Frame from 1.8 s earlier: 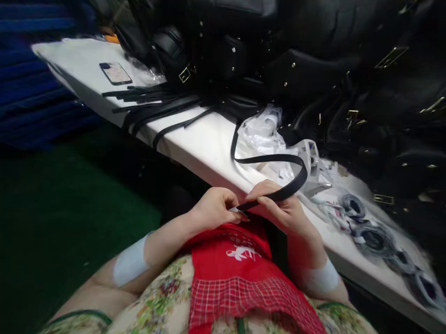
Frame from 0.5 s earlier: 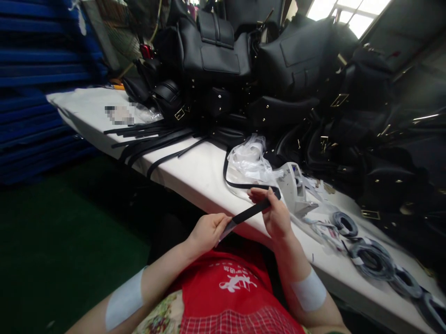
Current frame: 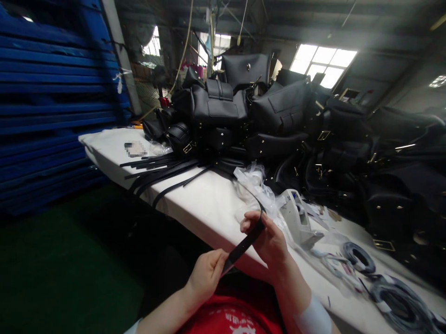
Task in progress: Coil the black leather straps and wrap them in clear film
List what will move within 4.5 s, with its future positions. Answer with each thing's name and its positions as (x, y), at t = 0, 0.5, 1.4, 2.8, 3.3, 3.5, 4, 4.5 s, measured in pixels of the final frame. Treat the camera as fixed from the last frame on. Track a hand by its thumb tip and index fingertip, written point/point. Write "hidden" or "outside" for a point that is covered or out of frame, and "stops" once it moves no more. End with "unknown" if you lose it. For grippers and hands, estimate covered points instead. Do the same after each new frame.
black leather strap: (258, 223) (262, 241) (311, 258) (254, 225) (246, 224) (240, 240) (257, 215) (282, 150)
clear plastic film sleeve: (226, 266) hidden hidden hidden hidden (229, 259) (227, 253) (225, 244)
left hand: (228, 253)/(226, 272) (228, 275)/(231, 290) (226, 268)/(233, 270) (215, 256)/(218, 268) (222, 245)/(224, 261) (225, 246)/(228, 262) (238, 220)/(237, 239) (266, 154)/(256, 179)
right hand: (259, 216)/(244, 220) (240, 299)/(216, 271) outside/(239, 288) (222, 268)/(204, 252) (233, 235)/(218, 233) (247, 221)/(233, 221) (284, 182)/(261, 178) (348, 40)/(287, 83)

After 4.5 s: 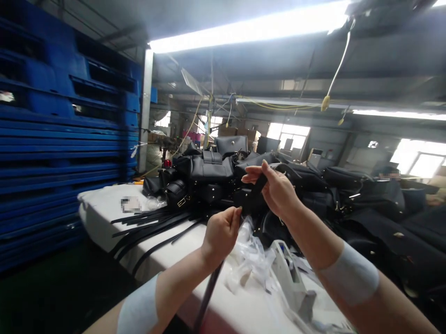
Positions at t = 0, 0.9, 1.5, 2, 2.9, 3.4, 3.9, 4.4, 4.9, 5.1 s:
black leather strap: (247, 206) (231, 262) (310, 290) outside outside outside outside outside outside outside
clear plastic film sleeve: (211, 288) (228, 274) (310, 290) outside outside outside outside outside outside outside
left hand: (240, 208)/(236, 227) (253, 194)/(251, 216) (298, 318)/outside outside outside outside outside outside (288, 318)/(295, 329) outside
right hand: (262, 161)/(245, 171) (259, 183)/(240, 189) (353, 246)/(336, 253) outside outside outside outside outside outside outside

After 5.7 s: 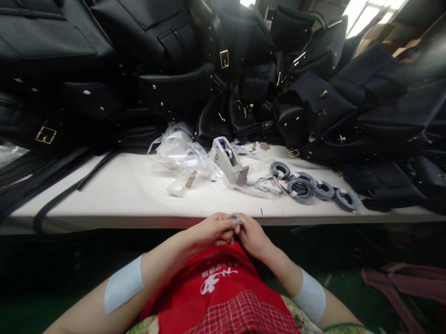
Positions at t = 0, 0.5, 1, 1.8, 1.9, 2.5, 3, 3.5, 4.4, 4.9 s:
black leather strap: (236, 222) (242, 223) (233, 213) (218, 179) (211, 172) (217, 194) (199, 175) (203, 174) (217, 207) (218, 202)
clear plastic film sleeve: (236, 222) (245, 221) (233, 211) (218, 179) (211, 172) (217, 194) (199, 175) (203, 174) (217, 207) (218, 202)
left hand: (242, 217)/(238, 231) (240, 229)/(234, 234) (234, 202)/(244, 210) (209, 162)/(226, 170) (219, 169)/(223, 173) (211, 174)/(220, 196) (186, 161)/(199, 161) (196, 157)/(207, 164) (209, 185)/(220, 207) (216, 198)/(215, 213)
right hand: (234, 231)/(227, 227) (269, 205)/(264, 219) (223, 254)/(218, 258) (241, 224)/(234, 223) (245, 229)/(234, 234) (242, 214)/(239, 207) (228, 218)/(220, 226) (219, 221)/(210, 231) (225, 209)/(213, 209) (221, 205)/(220, 201)

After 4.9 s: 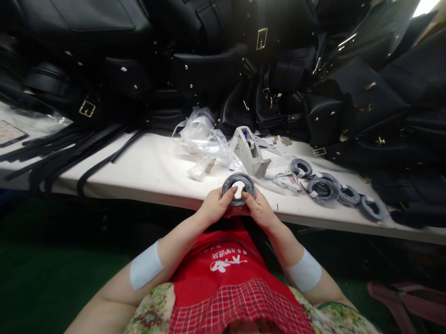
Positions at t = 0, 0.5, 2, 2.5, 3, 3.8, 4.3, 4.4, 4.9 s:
black leather strap: (238, 189) (234, 189) (228, 247) (222, 246) (222, 246) (227, 251) stops
clear plastic film sleeve: (238, 189) (234, 189) (228, 247) (222, 246) (222, 246) (227, 251) stops
small white paper strip: hidden hidden (236, 177) (225, 219) (220, 229) (233, 238) (230, 236) (229, 235) (228, 239)
left hand: (238, 186)/(234, 200) (231, 186)/(235, 203) (228, 217)/(234, 231) (216, 212)/(230, 229) (219, 212)/(232, 229) (231, 239)/(230, 243) (229, 236)/(226, 238) (227, 235)/(224, 237) (228, 240)/(223, 234)
right hand: (242, 193)/(239, 189) (241, 193)/(239, 199) (243, 186)/(242, 186) (240, 217)/(233, 217) (232, 242)/(224, 237) (230, 222)/(234, 237) (230, 225)/(232, 235) (230, 229)/(230, 236) (231, 238)/(228, 238)

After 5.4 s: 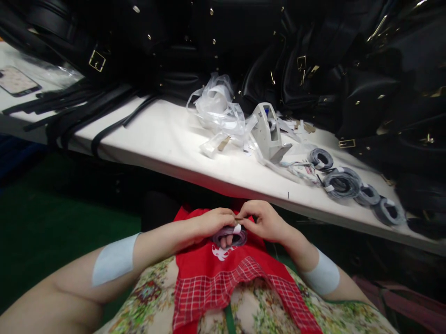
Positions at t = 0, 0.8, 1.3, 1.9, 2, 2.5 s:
black leather strap: (230, 237) (235, 194) (235, 200) (239, 198) (239, 197) (240, 191)
clear plastic film sleeve: (230, 237) (235, 194) (235, 200) (239, 198) (239, 197) (240, 191)
small white paper strip: (238, 228) (235, 194) (234, 201) (238, 198) (239, 198) (241, 193)
left hand: (236, 227)/(239, 227) (238, 200)/(238, 194) (236, 206)/(234, 202) (242, 201)/(240, 199) (241, 201)/(241, 197) (242, 198)/(243, 190)
right hand: (239, 222)/(239, 225) (295, 153)/(292, 149) (284, 138)/(281, 143) (289, 152)/(287, 159) (286, 154)/(287, 160) (246, 193)/(249, 196)

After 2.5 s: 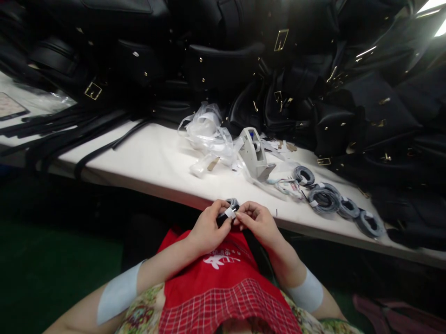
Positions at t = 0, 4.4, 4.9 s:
black leather strap: (229, 212) hidden (345, 186)
clear plastic film sleeve: (229, 212) hidden (345, 186)
black leather strap: (95, 153) (85, 156) (118, 167)
left hand: (232, 218)/(232, 210) (104, 159)/(97, 152) (178, 138)/(179, 142)

